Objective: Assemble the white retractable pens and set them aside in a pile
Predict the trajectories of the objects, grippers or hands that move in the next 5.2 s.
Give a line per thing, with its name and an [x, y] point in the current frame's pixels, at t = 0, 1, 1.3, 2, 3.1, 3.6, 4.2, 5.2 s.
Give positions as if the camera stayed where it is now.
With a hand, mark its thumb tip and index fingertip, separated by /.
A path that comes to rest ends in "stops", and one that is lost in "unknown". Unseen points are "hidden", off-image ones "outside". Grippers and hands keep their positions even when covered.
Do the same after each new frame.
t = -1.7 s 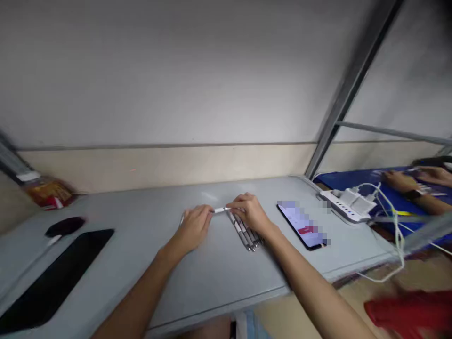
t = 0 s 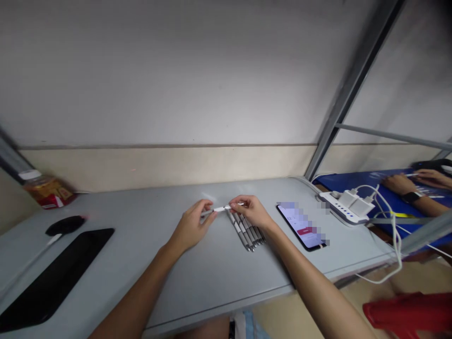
white retractable pen: [222, 209] [222, 208] [223, 212] [253, 201] [254, 200] [253, 201] [230, 226] [236, 233]
white retractable pen: hidden hidden hidden hidden [185, 231] [189, 213] [193, 212] [194, 214]
left hand: [214, 212]/[213, 211] [211, 211]/[212, 217] [208, 213]/[209, 222] [197, 208]/[194, 202] [190, 210]/[187, 215] [191, 207]/[190, 214] [194, 211]/[192, 215] [199, 212]/[194, 218]
right hand: [231, 206]/[229, 208] [231, 205]/[231, 212] [233, 210]/[236, 222] [252, 186]/[247, 183] [252, 187]/[248, 178] [250, 188]/[248, 183] [226, 213]/[223, 205] [222, 223]/[226, 213]

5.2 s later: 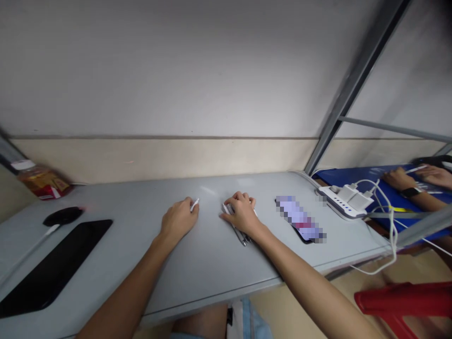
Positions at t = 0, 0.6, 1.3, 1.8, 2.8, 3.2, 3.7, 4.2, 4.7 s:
white retractable pen: [193, 206] [199, 206] [215, 214] [218, 200] stops
left hand: [197, 205]/[193, 210] [206, 205]/[202, 210] [222, 216]/[222, 205] [213, 205]/[215, 204] [211, 205]/[210, 210] [212, 207]/[212, 207] [208, 204]/[207, 212] [212, 207]/[211, 211] [213, 207]/[217, 205]
right hand: [221, 215]/[225, 206] [228, 201]/[230, 192] [225, 199]/[228, 203] [231, 192]/[233, 210] [228, 199]/[228, 205] [228, 202]/[227, 202] [229, 200]/[226, 201] [228, 203]/[225, 204] [234, 200]/[228, 198]

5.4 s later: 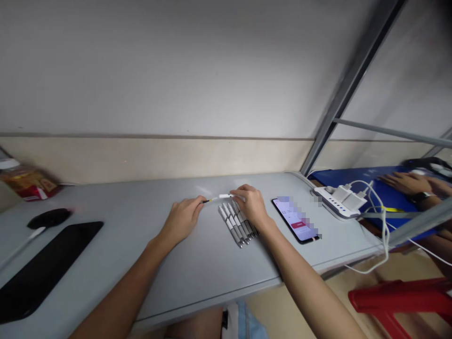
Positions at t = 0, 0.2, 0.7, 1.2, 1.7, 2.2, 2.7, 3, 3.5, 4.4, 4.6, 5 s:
white retractable pen: [220, 197] [215, 200] [214, 204] [212, 201] [214, 203] [213, 204] [214, 204] [214, 204] [211, 207] [243, 198] stops
left hand: [203, 205]/[207, 203] [205, 206]/[207, 205] [208, 209]/[209, 211] [206, 206]/[207, 210] [207, 207]/[207, 211] [207, 208]/[207, 212] [207, 208]/[207, 213] [207, 208]/[206, 214] [203, 209]/[198, 220] [211, 219]/[214, 216] [212, 220]/[218, 215] [198, 211]/[204, 208]
right hand: [235, 197]/[229, 193] [229, 200]/[223, 196] [226, 197]/[221, 202] [225, 199]/[225, 202] [224, 205]/[225, 202] [223, 204]/[224, 205] [222, 209]/[223, 199] [222, 204]/[224, 206] [221, 208]/[218, 206] [242, 184]/[240, 177] stops

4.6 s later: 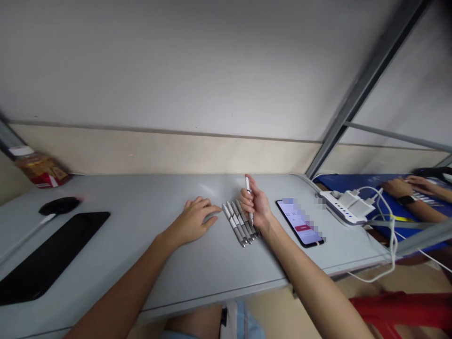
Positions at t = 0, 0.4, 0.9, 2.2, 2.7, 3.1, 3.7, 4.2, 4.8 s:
white retractable pen: [249, 200] [248, 199] [248, 200] [226, 217] [226, 228] [228, 229] [231, 228] hidden hidden
left hand: [217, 217]/[222, 213] [203, 208]/[208, 205] [198, 208]/[205, 202] [203, 207]/[207, 205] [200, 208]/[205, 205] [200, 208]/[204, 207] [202, 207]/[207, 203] [201, 207]/[206, 203] [207, 202]/[207, 200]
right hand: [249, 183]/[247, 176] [247, 184]/[245, 176] [246, 183]/[244, 177] [219, 205]/[216, 198] [213, 222]/[211, 213] [215, 221]/[220, 206] [220, 220]/[226, 201] [225, 220]/[212, 207] [224, 210]/[215, 191]

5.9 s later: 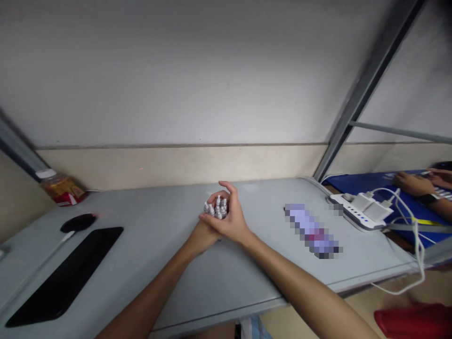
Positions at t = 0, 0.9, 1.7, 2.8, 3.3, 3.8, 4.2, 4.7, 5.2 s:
bunch of white pens: [216, 212] [225, 222] [209, 213] [202, 226] [202, 226] [201, 229] [203, 231] stops
white retractable pen: hidden hidden hidden [227, 209] [228, 211] [222, 210] [220, 214] stops
left hand: [229, 218]/[232, 207] [234, 237]/[234, 229] [220, 210]/[217, 209] [214, 216]/[200, 206] [217, 217]/[205, 208] [207, 212]/[203, 207] [208, 212]/[206, 206] [208, 213]/[211, 209] [209, 214]/[208, 209]
right hand: [202, 217]/[219, 184] [211, 219]/[212, 202] [217, 202]/[213, 200] [225, 201]/[226, 202] [224, 207]/[225, 205] [218, 214]/[214, 214] [216, 220]/[212, 220] [216, 220]/[216, 224] [217, 222]/[217, 223]

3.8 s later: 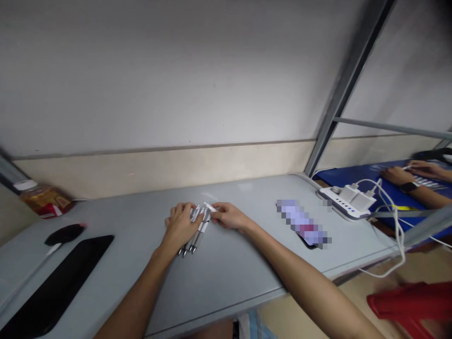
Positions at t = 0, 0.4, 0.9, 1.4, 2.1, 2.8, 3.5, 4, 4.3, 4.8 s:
white retractable pen: [215, 211] [213, 214] [213, 217] [214, 216] [217, 211] [225, 206] [214, 205] [214, 211] [215, 216] [213, 215]
left hand: [201, 214]/[196, 209] [201, 213]/[199, 208] [202, 215]/[204, 210] [202, 216]/[202, 211] [196, 213]/[196, 208] [207, 217]/[207, 208] [207, 211]/[211, 211] [209, 214]/[211, 216] [209, 218]/[211, 224] [203, 217]/[206, 224]
right hand: [211, 215]/[207, 215] [210, 221]/[206, 221] [210, 221]/[210, 225] [211, 223]/[210, 224] [213, 217]/[210, 214] [217, 198]/[216, 204] [224, 193]/[226, 207] [225, 207]/[230, 218] [223, 218]/[225, 225] [220, 218]/[221, 222]

